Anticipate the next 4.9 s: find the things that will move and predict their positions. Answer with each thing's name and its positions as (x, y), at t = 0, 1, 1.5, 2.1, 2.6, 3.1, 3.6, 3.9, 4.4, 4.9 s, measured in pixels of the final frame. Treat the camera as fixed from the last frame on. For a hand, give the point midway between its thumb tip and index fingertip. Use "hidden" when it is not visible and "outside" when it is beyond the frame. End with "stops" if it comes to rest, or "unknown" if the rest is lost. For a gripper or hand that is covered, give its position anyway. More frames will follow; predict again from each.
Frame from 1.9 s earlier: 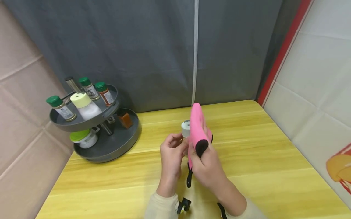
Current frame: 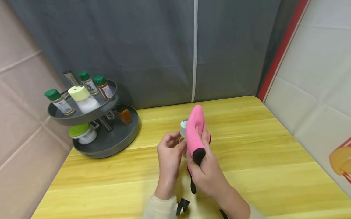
pink cloth with black trim: (196, 134) (194, 136) (199, 149) (198, 142) (202, 127) (196, 145) (201, 127) (196, 142) (201, 129) (195, 147)
left hand: (186, 136) (184, 136) (183, 136) (185, 133) (186, 132) (181, 129) (184, 131) (181, 130) (185, 132) (181, 132)
right hand: (194, 140) (191, 142) (193, 143) (192, 140) (196, 126) (189, 144) (193, 129) (189, 142) (194, 135) (190, 148)

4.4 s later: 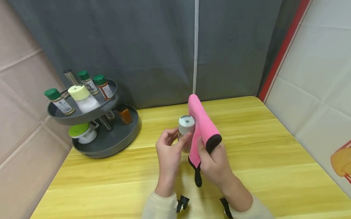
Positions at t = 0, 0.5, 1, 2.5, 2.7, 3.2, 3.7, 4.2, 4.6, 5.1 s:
pink cloth with black trim: (201, 129) (196, 148) (195, 131) (199, 149) (202, 130) (199, 143) (197, 130) (196, 142) (200, 128) (195, 147)
left hand: (186, 132) (181, 132) (185, 131) (184, 130) (188, 131) (183, 125) (185, 129) (180, 129) (184, 129) (180, 127)
right hand: (194, 135) (190, 149) (194, 134) (192, 140) (196, 132) (193, 139) (191, 134) (190, 138) (193, 133) (190, 142)

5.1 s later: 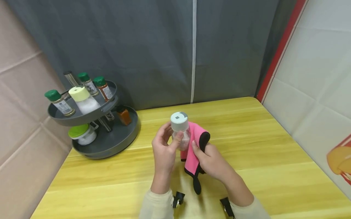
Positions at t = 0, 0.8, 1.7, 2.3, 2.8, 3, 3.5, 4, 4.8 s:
glass salt shaker with pale blue cap: (180, 131) (181, 130) (182, 130) (182, 131) (185, 133) (185, 133) (182, 134) (183, 134) (188, 135)
pink cloth with black trim: (194, 146) (194, 143) (194, 142) (195, 129) (199, 143) (200, 127) (196, 146) (198, 130) (204, 131)
left hand: (179, 127) (181, 127) (181, 127) (184, 130) (184, 131) (185, 132) (181, 131) (184, 133) (186, 132)
right hand: (189, 141) (186, 145) (185, 142) (189, 139) (191, 137) (193, 128) (191, 142) (191, 136) (200, 126)

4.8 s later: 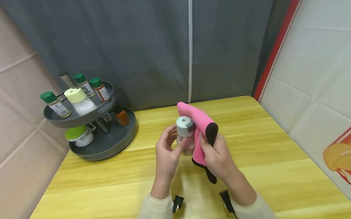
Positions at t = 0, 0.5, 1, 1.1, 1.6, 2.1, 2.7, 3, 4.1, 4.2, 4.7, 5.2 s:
glass salt shaker with pale blue cap: (185, 135) (179, 132) (187, 133) (183, 131) (185, 131) (178, 129) (181, 131) (177, 131) (178, 130) (180, 131) (174, 129) (180, 132)
pink cloth with black trim: (201, 131) (195, 144) (204, 126) (199, 128) (199, 139) (191, 140) (195, 128) (191, 146) (192, 150) (194, 144) (188, 138) (194, 128)
left hand: (183, 132) (177, 128) (183, 129) (181, 128) (183, 129) (177, 126) (183, 130) (177, 128) (177, 129) (178, 130) (174, 128) (179, 130)
right hand: (197, 126) (187, 142) (199, 128) (195, 132) (192, 135) (184, 146) (189, 140) (186, 147) (187, 145) (186, 138) (182, 144) (187, 128)

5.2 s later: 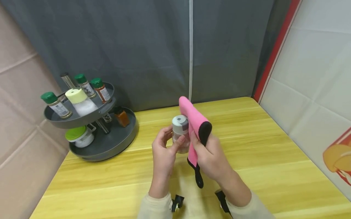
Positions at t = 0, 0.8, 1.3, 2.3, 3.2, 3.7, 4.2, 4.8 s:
glass salt shaker with pale blue cap: (181, 133) (180, 133) (171, 131) (179, 132) (178, 131) (183, 133) (181, 134) (187, 138)
pink cloth with black trim: (195, 128) (193, 128) (188, 148) (195, 143) (195, 140) (201, 141) (199, 143) (206, 130)
left hand: (180, 131) (179, 131) (168, 127) (177, 129) (176, 128) (181, 130) (180, 131) (184, 135)
right hand: (188, 128) (186, 128) (184, 147) (189, 144) (190, 141) (194, 137) (194, 141) (203, 127)

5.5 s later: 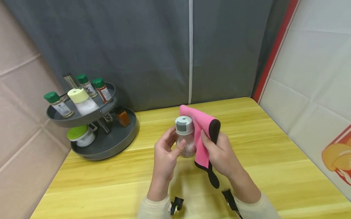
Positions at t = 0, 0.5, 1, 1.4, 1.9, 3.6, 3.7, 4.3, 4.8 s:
glass salt shaker with pale blue cap: (185, 136) (178, 134) (184, 135) (177, 135) (182, 135) (175, 121) (179, 122) (177, 122) (172, 125)
pink cloth with black trim: (202, 133) (195, 148) (198, 128) (194, 146) (193, 127) hidden (204, 137) (203, 138) (199, 146)
left hand: (183, 133) (178, 132) (183, 133) (177, 132) (184, 132) (176, 118) (179, 119) (177, 119) (173, 122)
right hand: (198, 130) (190, 143) (195, 126) (188, 143) (190, 128) unknown

